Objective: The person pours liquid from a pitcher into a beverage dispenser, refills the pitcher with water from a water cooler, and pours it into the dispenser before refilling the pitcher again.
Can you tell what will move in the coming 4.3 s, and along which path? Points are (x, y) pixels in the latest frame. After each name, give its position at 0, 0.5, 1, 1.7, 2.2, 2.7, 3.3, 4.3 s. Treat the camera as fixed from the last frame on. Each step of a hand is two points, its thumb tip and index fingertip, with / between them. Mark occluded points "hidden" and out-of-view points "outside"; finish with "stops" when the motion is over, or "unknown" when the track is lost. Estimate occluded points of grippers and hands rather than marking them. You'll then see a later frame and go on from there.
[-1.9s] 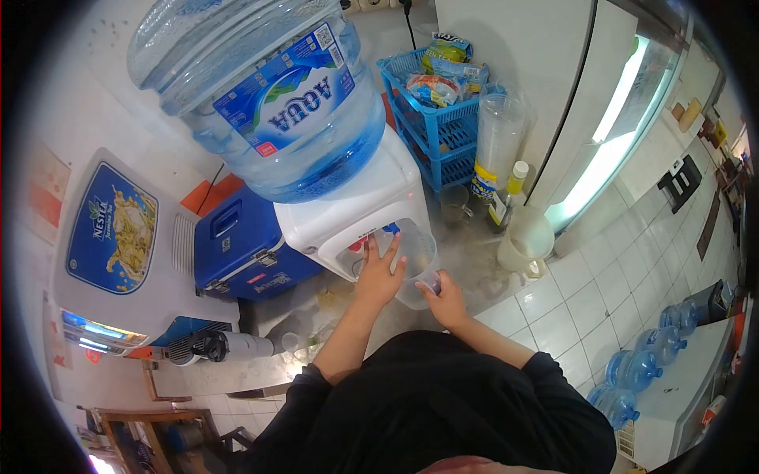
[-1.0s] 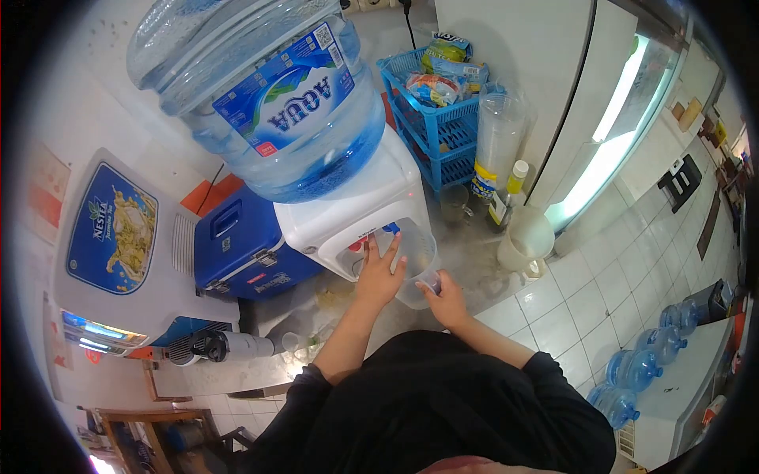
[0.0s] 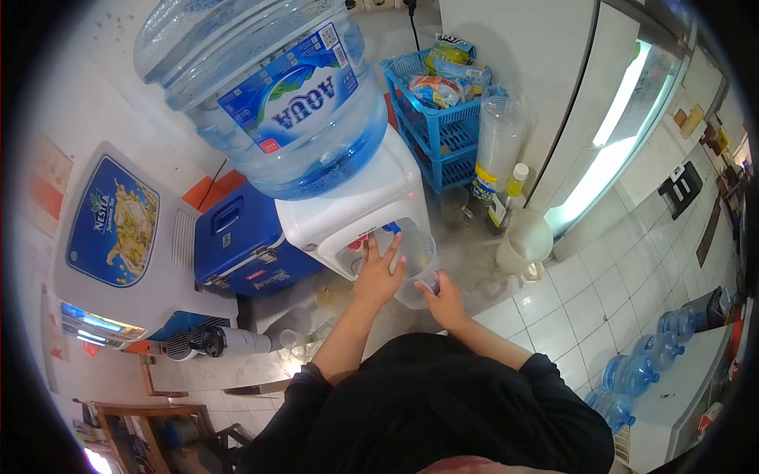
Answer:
clear plastic measuring pitcher: (411, 262) (411, 263) (416, 275) (360, 349) (186, 438) (102, 400) (64, 361) (40, 313)

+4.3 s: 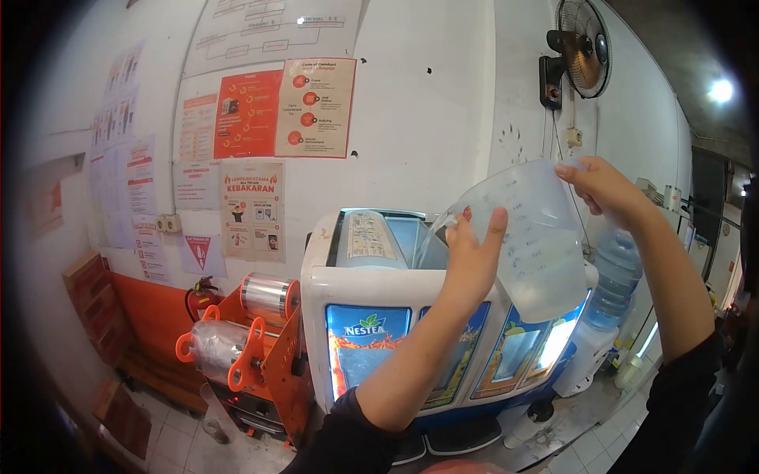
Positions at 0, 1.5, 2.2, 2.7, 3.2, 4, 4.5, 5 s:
clear plastic measuring pitcher: (525, 237) (494, 204) (491, 198) (466, 219) (598, 387) (638, 469) (606, 388) (602, 375)
left hand: (506, 229)/(465, 210) (414, 207)/(455, 220) (372, 228)/(387, 211) (355, 260)/(365, 209) unknown
right hand: (556, 166)/(574, 184) (472, 150)/(491, 149) (454, 161)/(455, 144) (443, 203)/(432, 175) unknown

